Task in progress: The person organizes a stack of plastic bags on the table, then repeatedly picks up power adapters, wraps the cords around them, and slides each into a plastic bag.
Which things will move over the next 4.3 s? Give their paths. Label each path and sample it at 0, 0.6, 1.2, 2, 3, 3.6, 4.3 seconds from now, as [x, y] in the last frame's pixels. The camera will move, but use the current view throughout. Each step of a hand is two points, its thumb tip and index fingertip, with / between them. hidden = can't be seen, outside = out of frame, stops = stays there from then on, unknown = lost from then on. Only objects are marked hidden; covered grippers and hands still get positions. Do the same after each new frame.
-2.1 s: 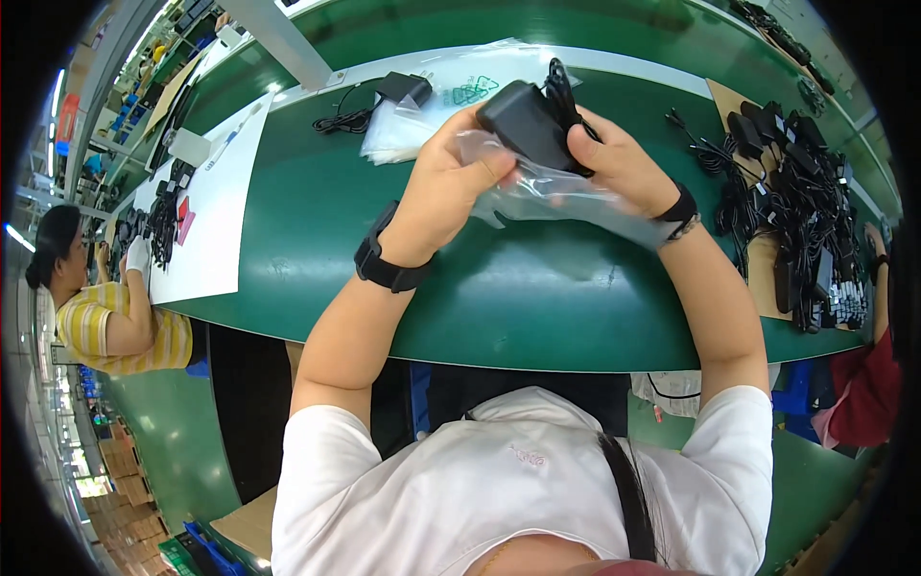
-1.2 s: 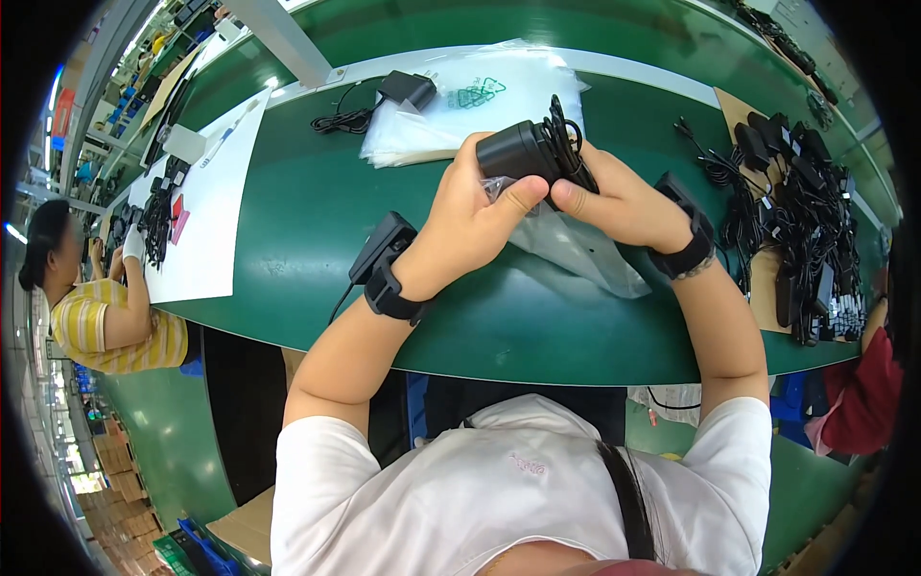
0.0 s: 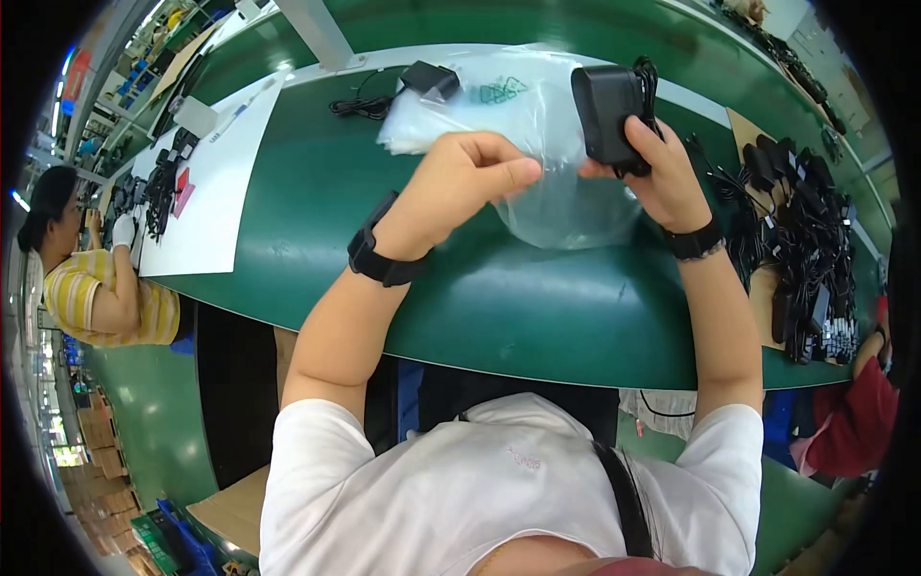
black power adapter with cord: [612, 115] [632, 175] [550, 176] [568, 166] [581, 131] [545, 168] [583, 160]
clear plastic bag: [564, 187] [534, 182] [521, 220] [543, 117] [568, 84] [530, 161] [544, 117]
left hand: [528, 162]/[521, 173] [521, 174]/[495, 171] [507, 134]/[496, 140] [544, 169]/[532, 160] [565, 199]/[554, 186] [560, 231]/[579, 226] [505, 186]/[516, 155]
right hand: [638, 114]/[599, 109] [663, 186]/[573, 156] [551, 213]/[563, 164] [589, 152]/[574, 178] [585, 158]/[583, 141] [558, 194]/[565, 182] [605, 139]/[586, 154]

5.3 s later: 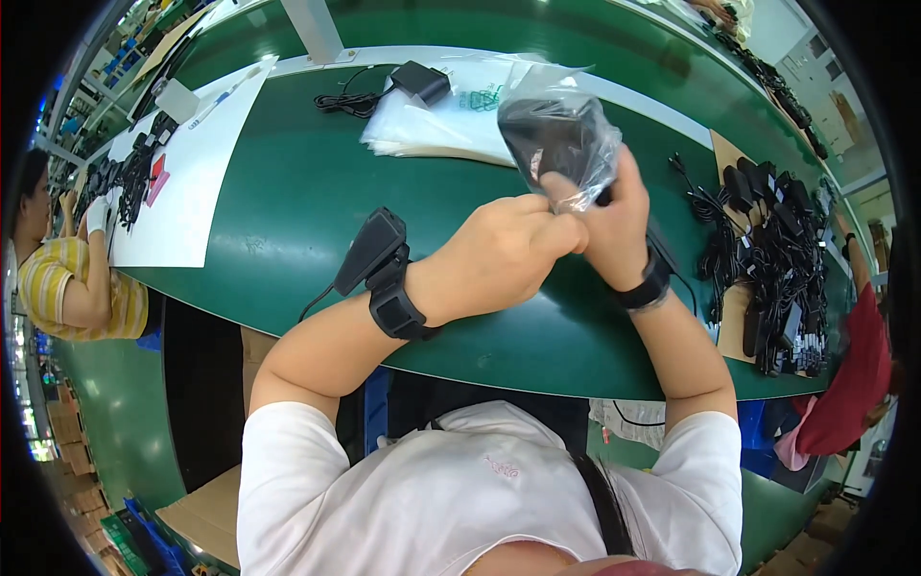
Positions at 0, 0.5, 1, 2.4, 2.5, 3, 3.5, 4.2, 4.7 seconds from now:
black power adapter with cord: [554, 141] [538, 147] [525, 149] [450, 122] [459, 127] [508, 173] [537, 174] [550, 149] hidden
clear plastic bag: [558, 132] [556, 148] [553, 181] [508, 103] [520, 100] [527, 131] [545, 161] [550, 149] hidden
left hand: [553, 243]/[569, 238] [589, 279]/[594, 273] [521, 146]/[543, 148] [482, 137]/[485, 108] [491, 143]/[493, 110] [539, 171]/[530, 154] [514, 141]/[521, 141] [467, 124]/[466, 131] [470, 127]/[458, 133]
right hand: [560, 168]/[577, 131] [542, 160]/[564, 117] [542, 185]/[550, 140] [649, 125]/[627, 94] [628, 143]/[574, 110] [562, 173]/[555, 157] [571, 158]/[544, 155] [565, 124]/[540, 110] [591, 44]/[597, 30]

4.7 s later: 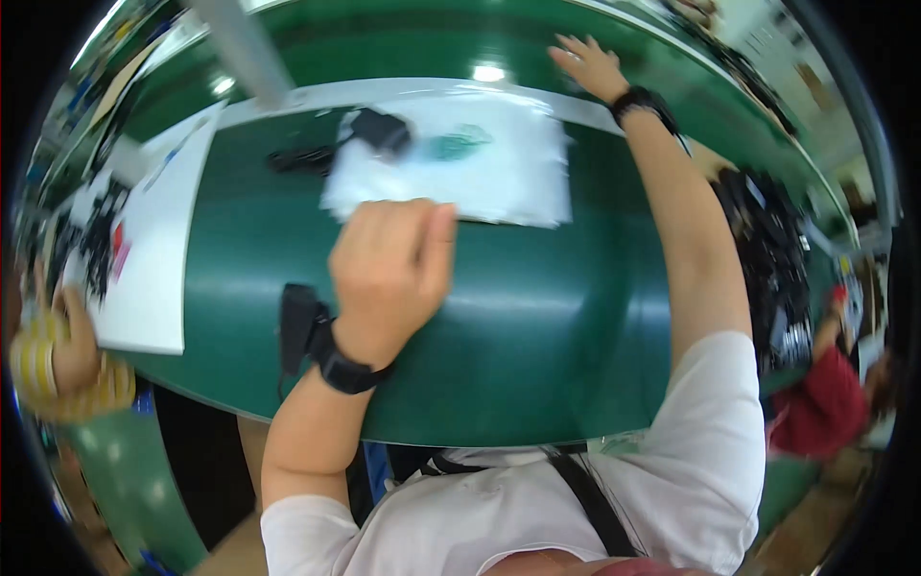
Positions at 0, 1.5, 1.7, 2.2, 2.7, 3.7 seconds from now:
black power adapter with cord: hidden [378, 78] [490, 231] [479, 241] [484, 253] [495, 294]
left hand: [440, 211]/[426, 219] [407, 39]/outside [534, 249]/[514, 193] [524, 256]/[491, 210] [525, 270]/[489, 238] [554, 317]/[499, 274]
right hand: [550, 58]/[555, 39] [568, 242]/[539, 222] [562, 214]/[543, 189] [544, 248]/[526, 215] [532, 280]/[541, 211] [540, 267]/[515, 248]

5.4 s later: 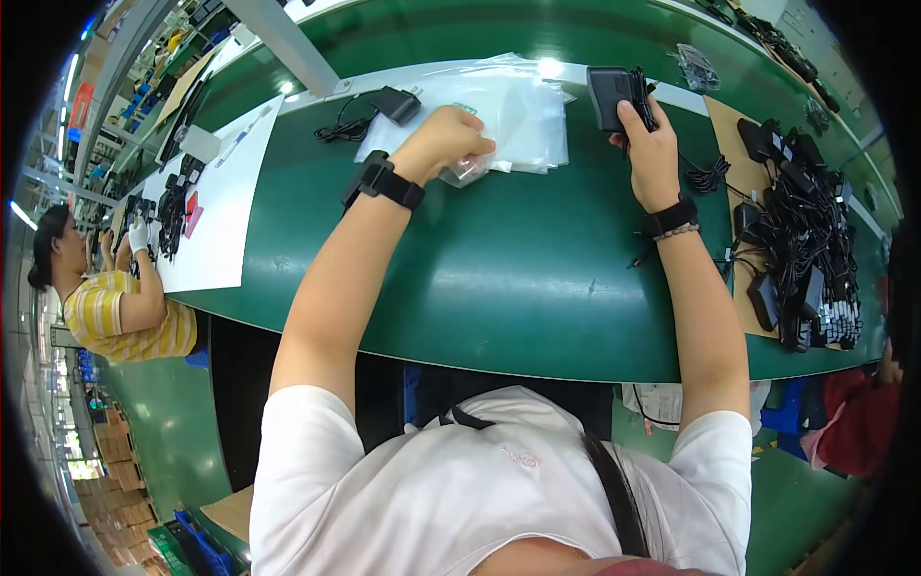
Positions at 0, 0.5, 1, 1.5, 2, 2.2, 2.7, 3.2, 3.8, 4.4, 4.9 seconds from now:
black power adapter with cord: [619, 99] [542, 143] [526, 188] [531, 133] [512, 102] [502, 105] [481, 144] [480, 131] [468, 161] [458, 158] [417, 140]
clear plastic bag: [486, 137] [511, 169] [485, 127] [495, 93] [520, 87] [512, 106] [517, 160] [515, 147] [499, 169] [493, 165] [474, 135]
left hand: [493, 140]/[479, 143] [511, 159]/[497, 172] [515, 156]/[507, 153] [540, 178]/[532, 156] [557, 206]/[560, 194] [558, 201]/[548, 166] [436, 123]/[479, 124] [484, 156]/[498, 154] [408, 132]/[444, 117] [479, 159]/[483, 134] [444, 142]/[442, 120]
right hand: [625, 100]/[626, 94] [552, 148]/[567, 114] [530, 201]/[528, 156] [538, 160]/[548, 122] [507, 127]/[568, 56] [504, 117]/[541, 62] [485, 163]/[514, 114] [497, 148]/[504, 104] [482, 167]/[497, 123] [491, 180]/[482, 118] [522, 137]/[528, 94]

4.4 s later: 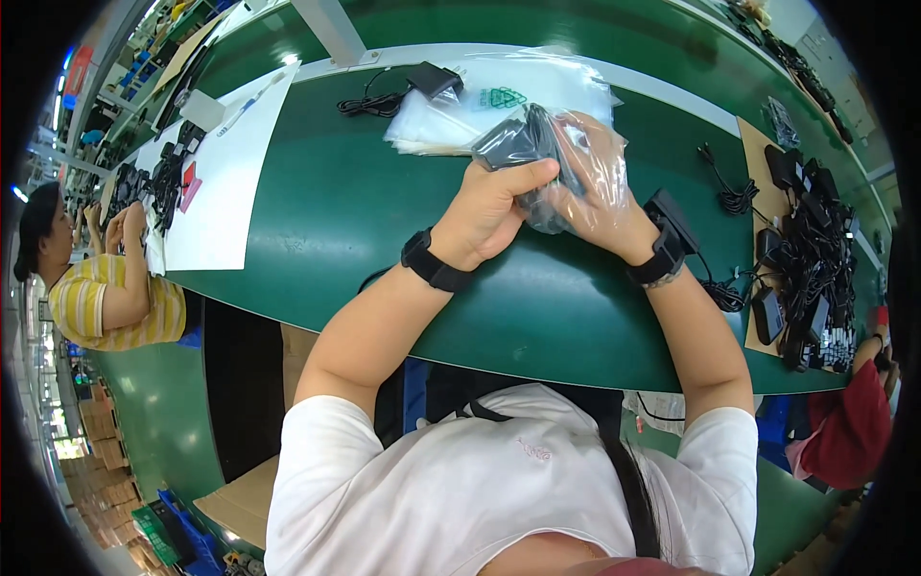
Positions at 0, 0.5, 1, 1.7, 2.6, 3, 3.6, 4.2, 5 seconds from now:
black power adapter with cord: [524, 153] [493, 121] [529, 134] [543, 172] [607, 7] [691, 53] stops
clear plastic bag: [561, 166] [559, 122] [592, 98] [544, 146] [607, 7] [691, 53] stops
black power adapter with cord: hidden hidden hidden hidden hidden hidden hidden outside [534, 136]
left hand: [553, 159]/[555, 131] [513, 133]/[509, 108] [548, 155]/[540, 115] [525, 129]/[528, 124] [458, 115]/[449, 114] [451, 120]/[449, 127] [472, 115]/[478, 124] outside [567, 136]/[546, 124]
right hand: [551, 180]/[554, 114] [593, 140]/[595, 95] [588, 131]/[547, 117] [583, 136]/[553, 141] [633, 35]/[634, 23] [725, 92]/[729, 82] unknown

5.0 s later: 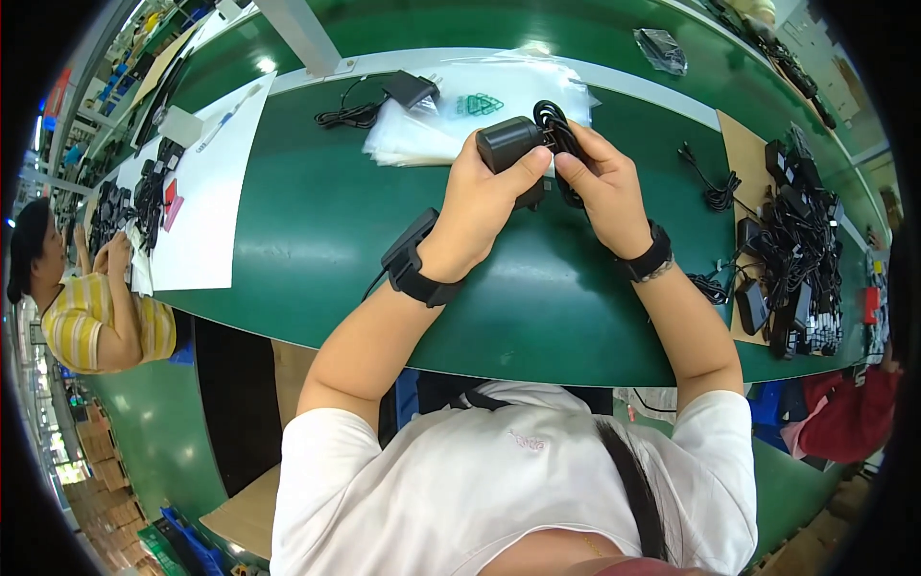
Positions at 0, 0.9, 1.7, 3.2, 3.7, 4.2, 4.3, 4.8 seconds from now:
black power adapter with cord: [514, 148] [543, 160] [472, 152] [621, 139] [646, 141] [640, 141] [639, 141] [609, 111]
clear plastic bag: hidden hidden hidden [515, 113] [513, 126] [516, 130] [514, 128] [521, 141]
left hand: [547, 150]/[525, 136] [570, 196]/[541, 129] [524, 176]/[505, 115] [524, 111]/[510, 108] [512, 111]/[485, 121] [518, 104]/[485, 120] [509, 95]/[485, 115] [522, 136]/[489, 133]
right hand: [559, 158]/[552, 123] [554, 184]/[559, 120] [561, 156]/[520, 175] [621, 157]/[638, 136] [646, 149]/[639, 147] [645, 148]/[635, 150] [644, 148]/[633, 149] [628, 118]/[606, 126]

